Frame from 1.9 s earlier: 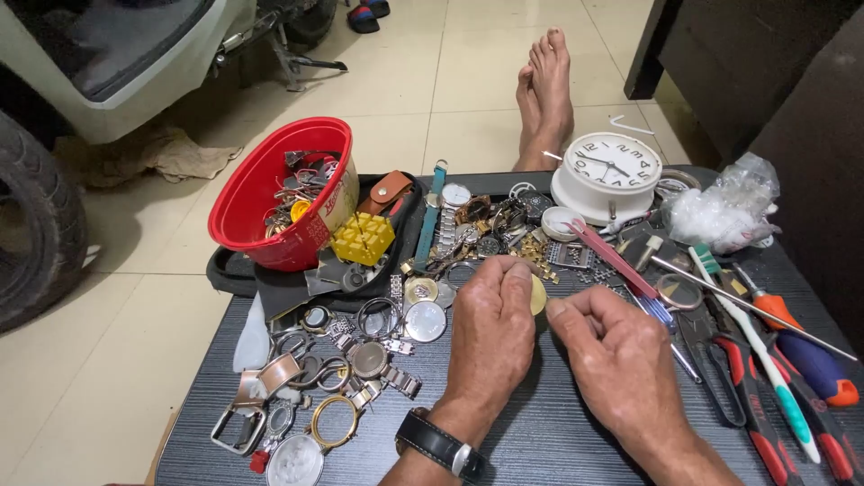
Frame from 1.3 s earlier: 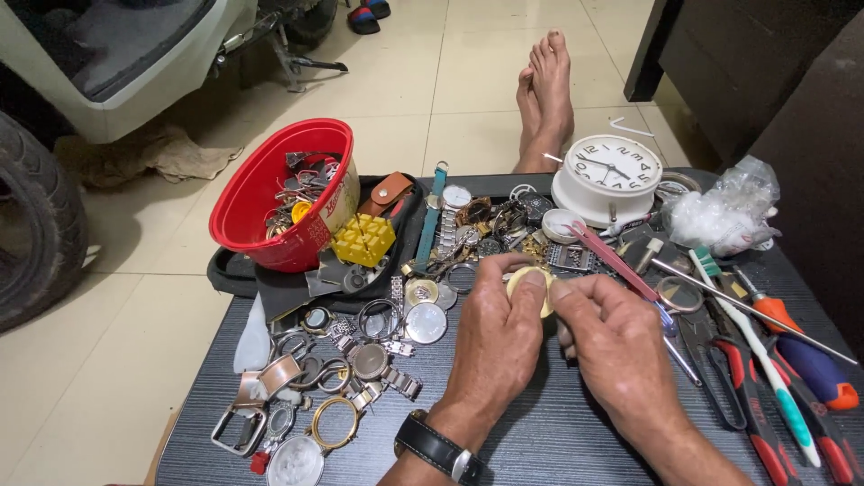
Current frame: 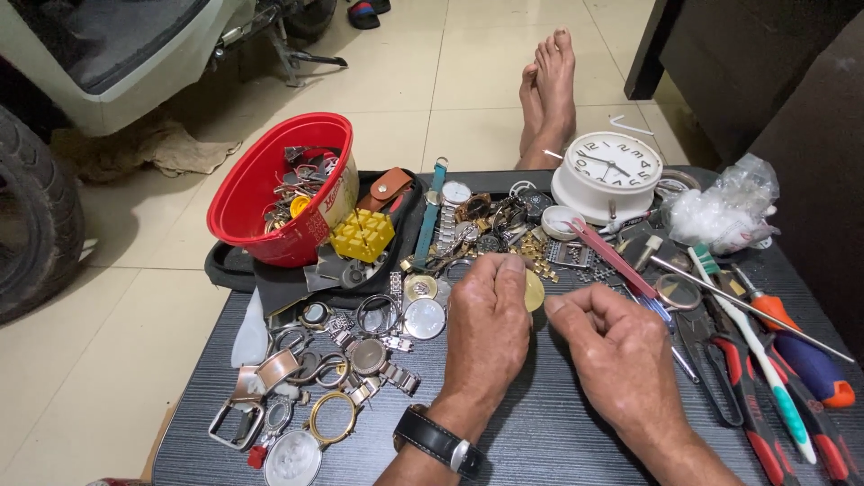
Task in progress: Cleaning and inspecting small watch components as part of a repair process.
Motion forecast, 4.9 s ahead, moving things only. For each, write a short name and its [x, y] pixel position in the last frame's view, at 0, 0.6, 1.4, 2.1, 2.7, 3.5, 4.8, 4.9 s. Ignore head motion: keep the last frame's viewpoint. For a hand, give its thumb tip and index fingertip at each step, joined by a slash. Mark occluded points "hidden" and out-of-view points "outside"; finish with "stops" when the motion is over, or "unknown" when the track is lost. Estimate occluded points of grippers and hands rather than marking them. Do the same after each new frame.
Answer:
right hand: [558, 311]/[551, 328] [559, 315]/[554, 328] [555, 329]/[555, 346] [552, 326]/[553, 346] [547, 305]/[541, 318] [548, 315]/[544, 331] [556, 315]/[552, 336] [554, 308]/[550, 329]

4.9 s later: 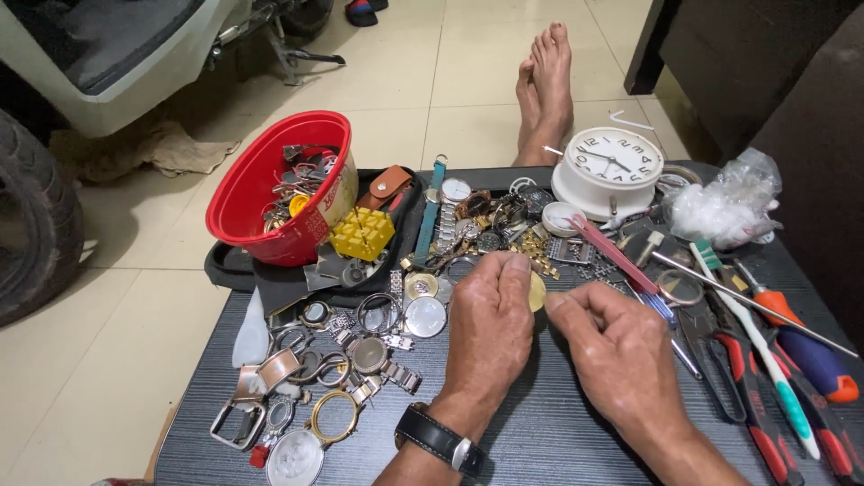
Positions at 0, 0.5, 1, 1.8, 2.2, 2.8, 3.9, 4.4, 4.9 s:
round gold watch case back: [533, 292] [537, 296] [543, 298] [531, 290] [530, 287] [533, 291] [522, 279] [526, 280] [531, 281]
left hand: [523, 265]/[536, 275] [525, 268]/[541, 280] [535, 267]/[546, 291] [520, 270]/[529, 271] [515, 264]/[525, 270] [515, 265]/[524, 277] [516, 268]/[521, 258] [516, 267]/[529, 263] [520, 269]/[531, 261]
right hand: [556, 307]/[553, 328] [562, 317]/[557, 341] [567, 307]/[557, 326] [555, 313]/[542, 320] [548, 330]/[536, 342] [555, 314]/[547, 325] [554, 316]/[550, 336] stops

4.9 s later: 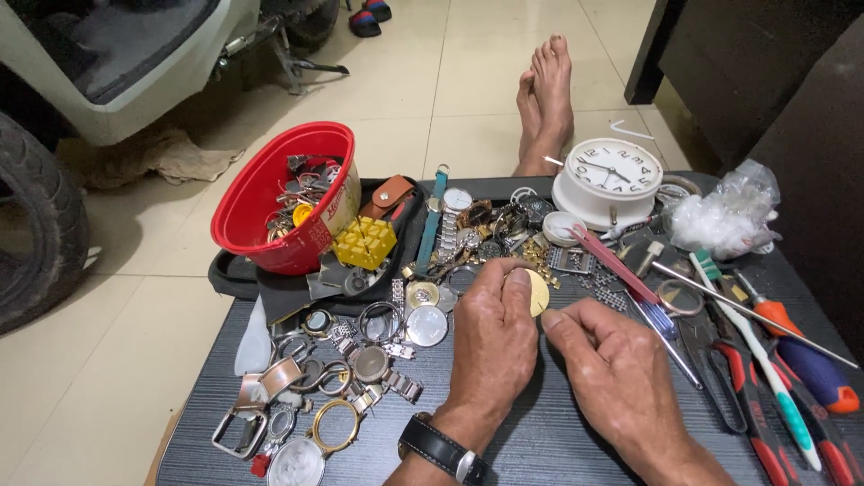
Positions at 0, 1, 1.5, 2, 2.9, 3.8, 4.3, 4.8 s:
small gray sandpaper piece: hidden hidden hidden hidden [564, 297] [536, 317] stops
right hand: [554, 325]/[553, 348] [555, 326]/[552, 344] [553, 331]/[554, 353] [552, 327]/[546, 346] [571, 304]/[557, 323] [554, 323]/[547, 334] [552, 328]/[549, 348] [552, 332]/[553, 352]

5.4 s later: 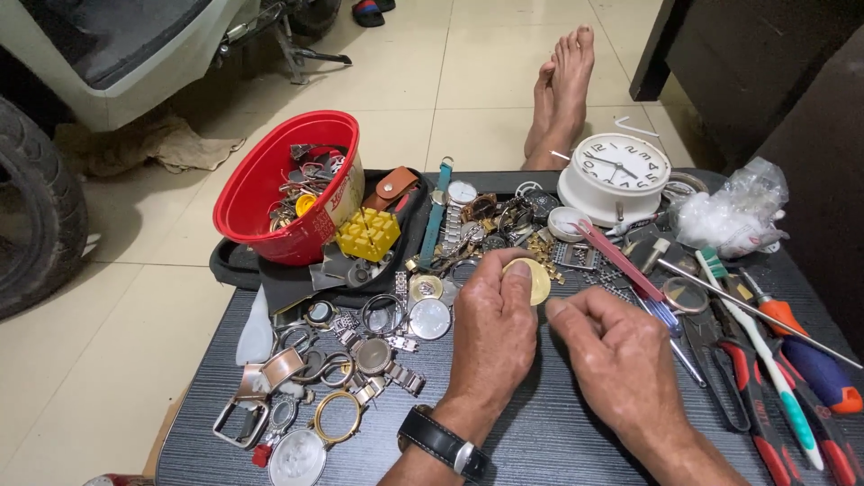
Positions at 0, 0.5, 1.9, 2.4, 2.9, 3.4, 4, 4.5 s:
left hand: [522, 273]/[533, 259] [537, 274]/[540, 260] [539, 279]/[529, 253] [525, 273]/[537, 267] stops
right hand: [559, 315]/[556, 332] [565, 292]/[553, 312] [565, 291]/[558, 310] [559, 319]/[557, 340] [550, 336]/[545, 355] [555, 324]/[551, 332] [552, 324]/[552, 334] [560, 307]/[560, 327]

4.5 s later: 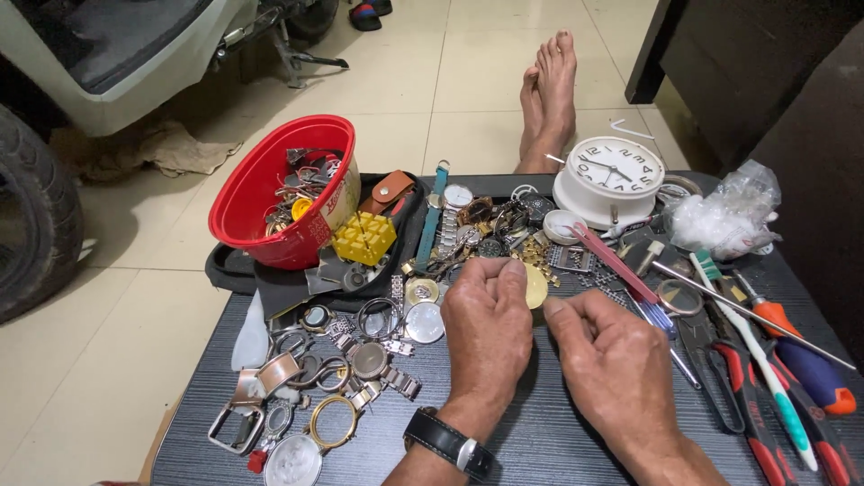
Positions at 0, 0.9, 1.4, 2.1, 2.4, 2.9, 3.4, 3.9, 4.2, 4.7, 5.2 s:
left hand: [518, 272]/[519, 273] [518, 272]/[526, 274] [538, 280]/[517, 248] [518, 281]/[533, 265] [518, 282]/[533, 265] [520, 279]/[527, 264] [515, 277]/[522, 266] [517, 280]/[531, 268] [524, 285]/[540, 276] [544, 295]/[537, 264] [525, 284]/[538, 267]
right hand: [555, 311]/[556, 331] [552, 309]/[550, 328] [573, 290]/[559, 305] [558, 305]/[553, 320] [555, 318]/[550, 325] [549, 331]/[548, 349] [544, 321]/[543, 335] [555, 307]/[558, 327] [562, 305]/[556, 326] [570, 293]/[566, 306] [568, 312]/[566, 331]

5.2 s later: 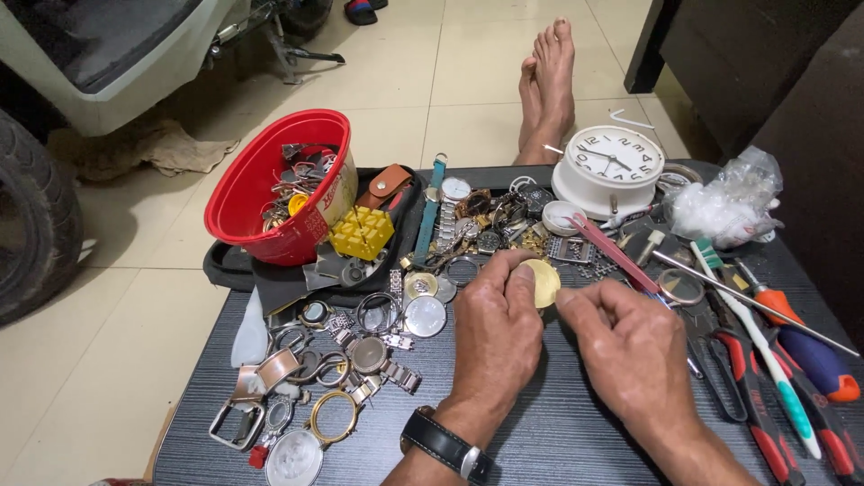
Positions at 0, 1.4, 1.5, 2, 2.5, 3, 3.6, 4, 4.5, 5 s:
round gold watch case back: [540, 282] [547, 288] [547, 286] [558, 295] [548, 283] [549, 290] [559, 298] [553, 286] [547, 288] [546, 289]
left hand: [526, 277]/[539, 259] [533, 278]/[546, 265] [530, 276]/[545, 264] [546, 281]/[557, 271] [532, 276]/[544, 259] [533, 277]/[548, 267] [543, 283]/[559, 277] [549, 293]/[545, 266] [541, 284]/[548, 263] [541, 285]/[548, 261]
right hand: [569, 304]/[568, 323] [576, 298]/[574, 316] [576, 310]/[576, 329] [579, 289]/[576, 309] [573, 306]/[573, 327] [573, 314]/[573, 332] [575, 295]/[571, 311] [579, 286]/[577, 299] [579, 302]/[581, 318] [573, 304]/[574, 323]

